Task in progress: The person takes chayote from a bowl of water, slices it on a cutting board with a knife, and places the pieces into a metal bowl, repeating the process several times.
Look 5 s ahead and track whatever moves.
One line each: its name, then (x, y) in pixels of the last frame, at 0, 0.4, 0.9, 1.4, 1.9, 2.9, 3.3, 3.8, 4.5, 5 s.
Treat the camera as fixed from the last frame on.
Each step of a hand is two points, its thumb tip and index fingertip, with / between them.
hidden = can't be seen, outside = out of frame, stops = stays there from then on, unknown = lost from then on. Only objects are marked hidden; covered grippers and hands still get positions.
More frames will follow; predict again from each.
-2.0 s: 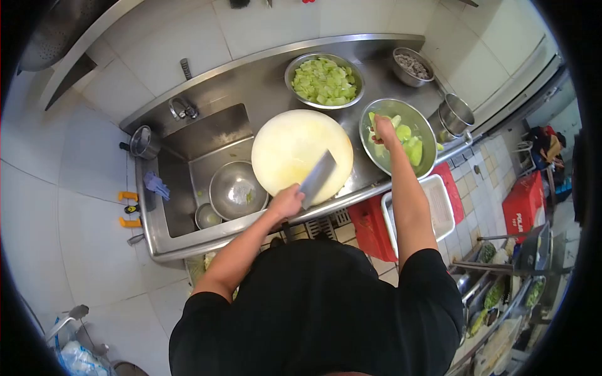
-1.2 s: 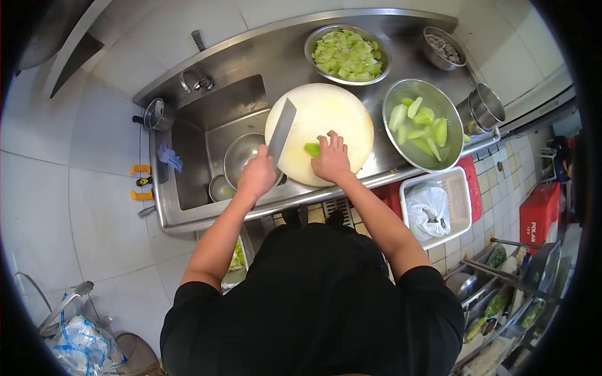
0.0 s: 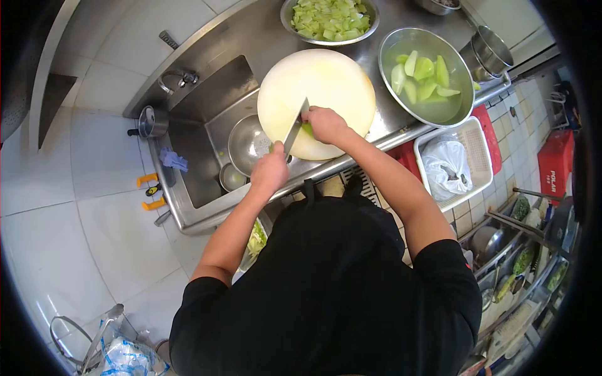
steel cleaver: (294, 130) (299, 131) (303, 126) (304, 132) (307, 133) (313, 133) (313, 135) (315, 134) (316, 140) (316, 142)
green chayote wedge: (309, 129) (310, 129) (313, 131) (315, 132) (317, 134) (321, 134) (323, 135) (323, 135) hidden hidden
left hand: (283, 158)/(279, 153) (288, 159)/(282, 154) (292, 157)/(285, 152) (293, 159)/(287, 155) (296, 162)/(290, 158) (300, 162)/(294, 159) stops
right hand: (315, 125)/(306, 120) (314, 123)/(309, 122) (315, 123)/(313, 122) (318, 125)/(316, 123) (322, 129)/(322, 128) (330, 130)/(326, 129) (332, 132)/(328, 131) (332, 135)/(328, 133) stops

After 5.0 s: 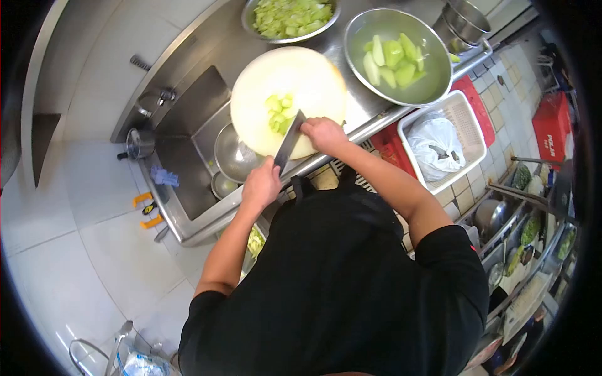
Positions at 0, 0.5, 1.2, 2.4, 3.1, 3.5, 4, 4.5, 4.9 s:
steel cleaver: (289, 142) (303, 137) (282, 121) (267, 125) (270, 125) (274, 130) (277, 127) (278, 124) (283, 128)
pale green chayote wedge: (372, 69) (370, 63) (392, 56) (283, 118) (285, 116) (288, 117) (292, 117) stops
left hand: (277, 167)/(271, 165) (285, 159)/(277, 157) (270, 143)/(266, 141) (258, 155)/(254, 148) (265, 153)/(259, 150) (268, 153)/(261, 151) (271, 152)/(265, 148) (273, 153)/(266, 150) (276, 157)/(270, 153)
right hand: (310, 133)/(307, 131) (370, 70)/(381, 71) (405, 68)/(411, 72) (294, 117)/(286, 113) (296, 114)/(287, 114) (297, 115)/(289, 114) (300, 113)/(295, 113) stops

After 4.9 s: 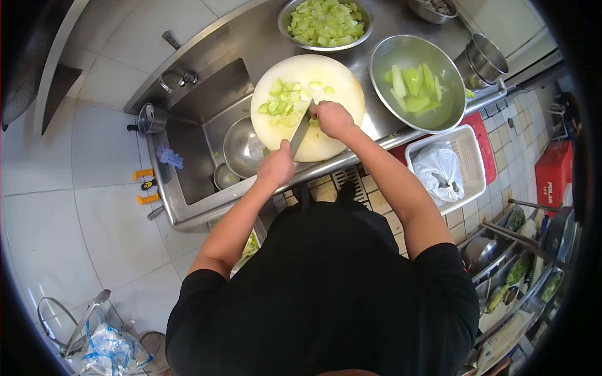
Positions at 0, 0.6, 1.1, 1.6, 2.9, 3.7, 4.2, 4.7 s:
steel cleaver: (300, 130) (305, 124) (307, 129) (309, 132) (320, 131) (325, 133) (329, 138) (330, 138)
left hand: (289, 155)/(283, 151) (292, 160)/(288, 153) (295, 156)/(290, 151) (300, 155)/(293, 153) (309, 163)/(302, 160) (315, 163)/(308, 160) (318, 163)/(310, 160) (320, 163)/(311, 159)
right hand: (321, 119)/(316, 118) (323, 120)/(319, 118) (326, 120)/(323, 120) (327, 119)/(325, 119) (338, 125)/(334, 123) (343, 125)/(340, 124) (345, 126)/(341, 126) (349, 126)/(344, 126)

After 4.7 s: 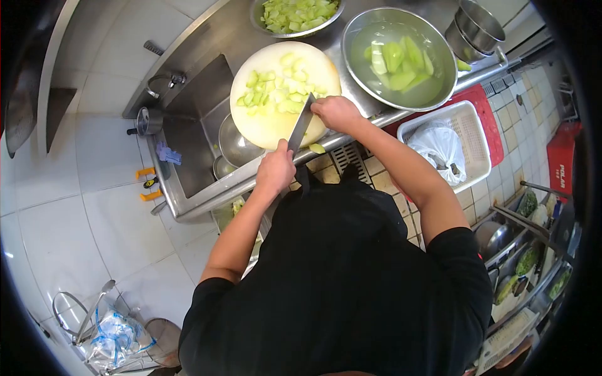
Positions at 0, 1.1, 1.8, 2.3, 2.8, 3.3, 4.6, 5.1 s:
steel cleaver: (300, 126) (277, 120) (228, 116) (226, 121) (302, 125) (299, 100) (254, 120) (261, 118)
green chayote wedge: hidden hidden hidden hidden hidden (380, 75) (281, 114) (283, 115)
left hand: (291, 151)/(284, 148) (265, 136)/(262, 137) (221, 145)/(222, 130) (205, 149)/(202, 137) (277, 139)/(274, 137) (278, 122)/(276, 121) (243, 147)/(243, 138) (247, 151)/(250, 143)
right hand: (322, 111)/(318, 111) (310, 123)/(316, 118) (258, 96)/(272, 81) (273, 81)/(287, 53) (371, 71)/(386, 63) (378, 80)/(385, 72) (289, 122)/(284, 113) (290, 119)/(284, 111)

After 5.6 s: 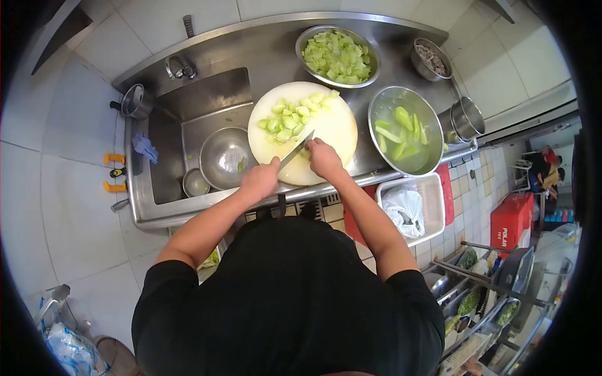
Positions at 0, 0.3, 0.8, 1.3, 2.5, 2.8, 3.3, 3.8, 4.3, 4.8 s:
steel cleaver: (295, 151) (298, 150) (301, 153) (302, 155) (304, 165) (309, 167) (307, 172) (295, 158) (270, 144) (285, 160)
green chayote wedge: (306, 152) (307, 154) (310, 156) (313, 158) (318, 164) (322, 165) (321, 166) (320, 148) hidden hidden
left hand: (271, 175)/(272, 166) (272, 179)/(274, 169) (275, 181)/(277, 172) (275, 180)/(276, 171) (275, 189)/(277, 181) (279, 192)/(280, 185) (279, 192)/(277, 186) (272, 173)/(268, 167) (238, 158)/(235, 149) (265, 177)/(259, 176)
right hand: (315, 159)/(310, 149) (316, 161)/(311, 150) (317, 160)/(314, 151) (317, 162)/(316, 155) (322, 166)/(320, 163) (324, 168)/(323, 164) (323, 170)/(324, 169) (316, 158)/(320, 156) (280, 125)/(304, 98) (393, 150)/(409, 146)

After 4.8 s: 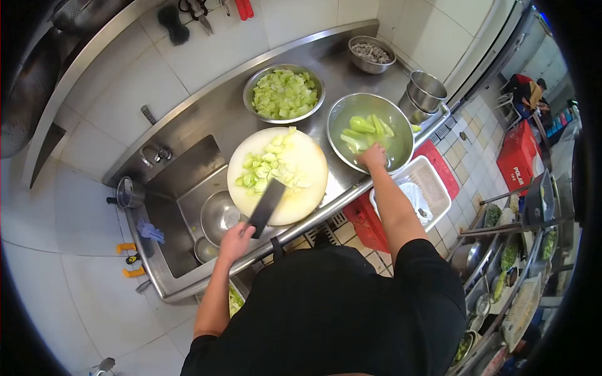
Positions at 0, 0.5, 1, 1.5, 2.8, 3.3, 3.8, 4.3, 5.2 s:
steel cleaver: (266, 207) (270, 183) (265, 204) (252, 206) (275, 203) (277, 200) (280, 204) (283, 204) (288, 203)
green chayote wedge: hidden (370, 149) (299, 159) (282, 197) (288, 200) (289, 200) (291, 201) (292, 202) (297, 203)
left hand: (253, 228)/(249, 228) (257, 198)/(252, 199) (251, 220)/(249, 220) (239, 234)/(240, 225) (267, 228)/(262, 223) (269, 227)/(265, 222) (273, 229)/(267, 225) (275, 229)/(269, 224) (279, 230)/(273, 227)
right hand: (364, 157)/(378, 146) (367, 157)/(369, 149) (304, 169)/(301, 147) (290, 204)/(282, 194) (292, 193)/(285, 194) (295, 196)/(291, 196) (294, 195)/(292, 195) (297, 195)/(295, 195) (304, 199)/(302, 199)

